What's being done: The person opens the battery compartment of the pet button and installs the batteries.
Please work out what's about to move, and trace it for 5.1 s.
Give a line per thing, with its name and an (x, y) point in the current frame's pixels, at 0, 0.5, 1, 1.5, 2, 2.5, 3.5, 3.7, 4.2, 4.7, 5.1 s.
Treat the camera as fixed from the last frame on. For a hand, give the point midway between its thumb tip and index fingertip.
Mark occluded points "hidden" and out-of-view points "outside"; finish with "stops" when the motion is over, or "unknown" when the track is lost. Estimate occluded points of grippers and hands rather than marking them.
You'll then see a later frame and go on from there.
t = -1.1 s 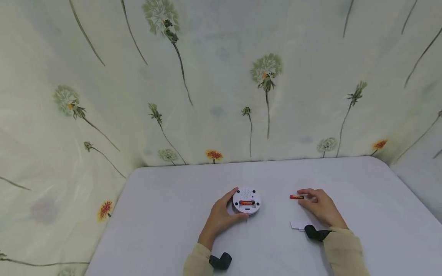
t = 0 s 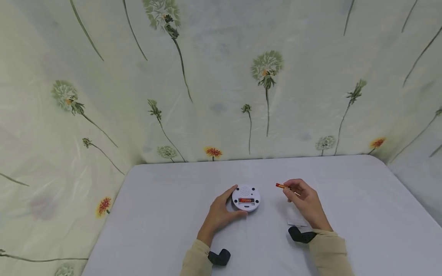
red and black battery: (282, 186) (267, 195) (261, 194) (250, 198) (247, 202) stops
right hand: (291, 186) (275, 190) (266, 192) (256, 197) (250, 201) (248, 201) (248, 200) (249, 200) (249, 200) (254, 189) (254, 189)

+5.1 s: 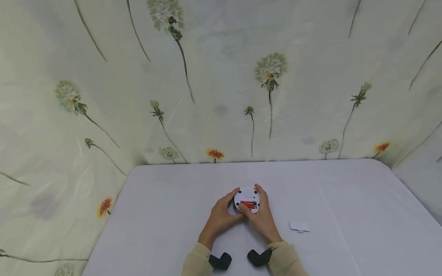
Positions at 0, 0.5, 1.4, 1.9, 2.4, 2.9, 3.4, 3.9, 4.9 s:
right hand: (256, 192) (253, 192) (254, 193) (255, 193) (255, 193) (255, 193) (257, 193) (275, 207) (303, 230)

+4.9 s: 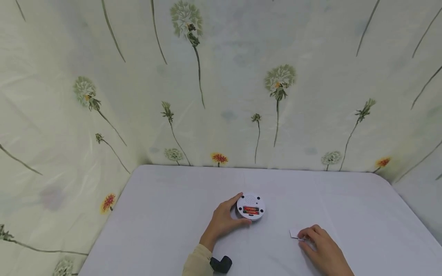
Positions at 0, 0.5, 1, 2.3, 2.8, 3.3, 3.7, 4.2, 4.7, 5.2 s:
white battery cover: (298, 234) (297, 236) (298, 234) (293, 226) (283, 220) (276, 216) (270, 213) (263, 211) (257, 212) (252, 212)
right hand: (304, 238) (304, 239) (306, 238) (303, 231) (294, 225) (286, 221) (281, 219) (273, 217) (268, 218) (263, 216)

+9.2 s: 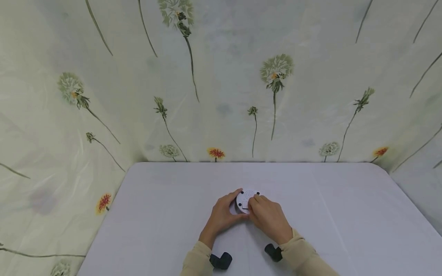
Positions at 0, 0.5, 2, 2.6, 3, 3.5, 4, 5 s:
right hand: (258, 207) (258, 207) (261, 197) (261, 197) (261, 197) (260, 198) (260, 197) (264, 202)

